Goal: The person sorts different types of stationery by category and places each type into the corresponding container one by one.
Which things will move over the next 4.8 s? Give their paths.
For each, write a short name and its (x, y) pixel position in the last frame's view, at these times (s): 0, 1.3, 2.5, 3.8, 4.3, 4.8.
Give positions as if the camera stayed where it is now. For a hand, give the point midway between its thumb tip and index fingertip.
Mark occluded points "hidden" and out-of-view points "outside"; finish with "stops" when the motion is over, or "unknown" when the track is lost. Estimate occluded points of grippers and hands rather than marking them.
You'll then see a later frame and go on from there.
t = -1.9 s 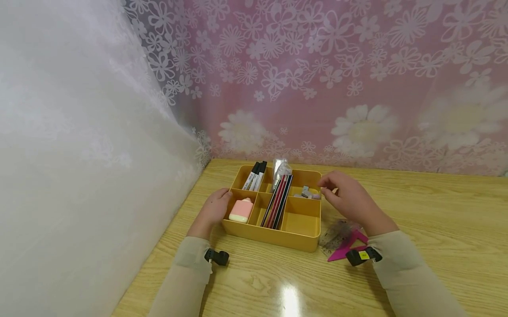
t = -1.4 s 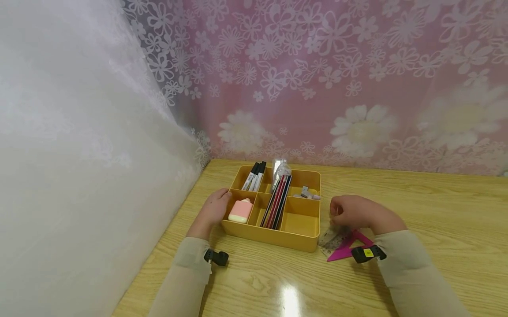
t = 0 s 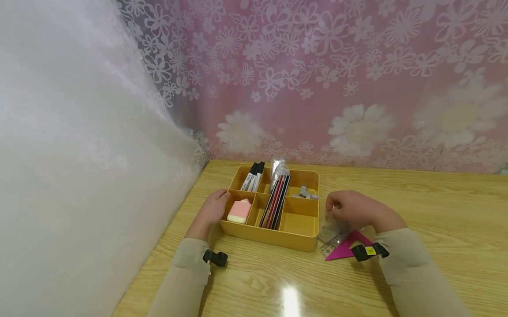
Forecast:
clear grey protractor: (333, 231) (327, 200) (295, 227) stops
clear pale pink set square: hidden (351, 226) (351, 226) (348, 226) (342, 223) (335, 200)
right hand: (335, 212) (326, 181) (335, 207) (351, 222) (349, 213) (339, 196)

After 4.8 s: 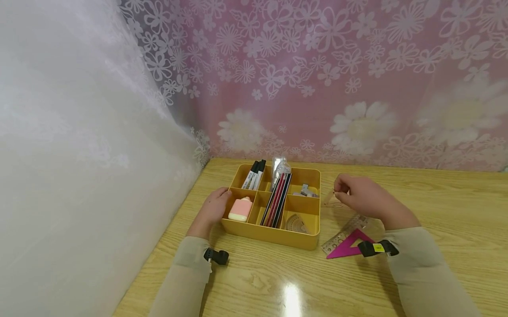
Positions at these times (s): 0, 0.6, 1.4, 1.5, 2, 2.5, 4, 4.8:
clear pale pink set square: (337, 199) (331, 188) (297, 221) (297, 221) (297, 221) (297, 221) (297, 221) hidden
magenta set square: (350, 245) (350, 245) (350, 245) (350, 245) (350, 245) (350, 245) (338, 217) (304, 210)
right hand: (341, 195) (335, 179) (324, 194) (328, 194) (336, 202) (335, 224) (347, 218) (313, 210)

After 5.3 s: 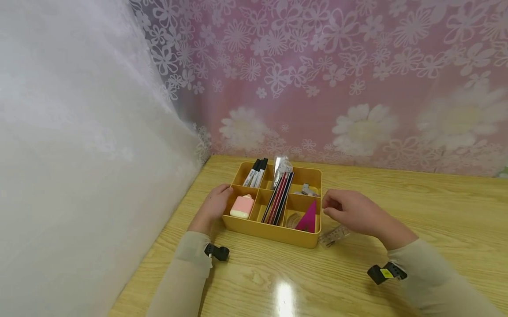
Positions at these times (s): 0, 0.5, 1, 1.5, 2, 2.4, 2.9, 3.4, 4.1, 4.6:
tinted stencil ruler: (337, 234) (338, 234) (339, 233) (340, 236) (337, 210) (335, 196) (318, 205) (307, 206) stops
right hand: (329, 211) (348, 226) (350, 228) (353, 232) (344, 218) (336, 199) (322, 199) (335, 188) (343, 223) (353, 229)

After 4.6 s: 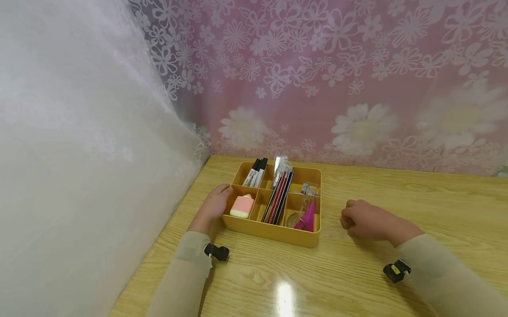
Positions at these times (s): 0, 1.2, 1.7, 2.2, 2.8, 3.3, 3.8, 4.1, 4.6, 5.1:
clear straight ruler: (343, 228) (344, 227) (343, 224) (348, 224) (354, 226) (356, 227) (356, 226) (357, 224) stops
right hand: (352, 228) (351, 229) (350, 223) (356, 223) (362, 225) (389, 234) (389, 235) (391, 237) (365, 222) (350, 210)

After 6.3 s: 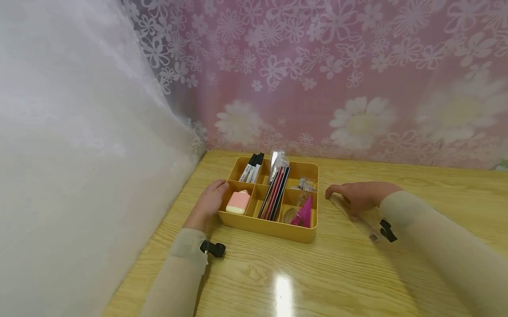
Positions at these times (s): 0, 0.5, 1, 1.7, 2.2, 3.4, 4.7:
clear straight ruler: (354, 217) (353, 217) (352, 216) hidden hidden (354, 216) (367, 217)
right hand: (343, 207) (343, 206) (341, 206) (336, 198) (338, 201) (349, 206) (368, 205)

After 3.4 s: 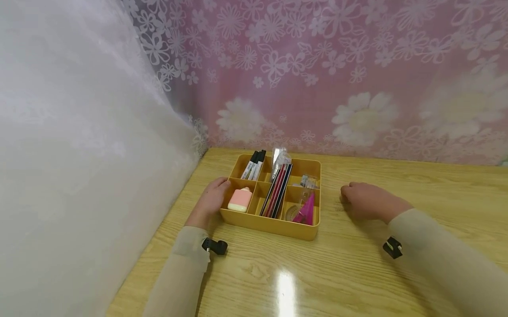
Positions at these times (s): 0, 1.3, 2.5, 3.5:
clear straight ruler: (357, 214) (370, 215) (363, 214) (353, 181)
right hand: (352, 204) (371, 203) (387, 224) (361, 174)

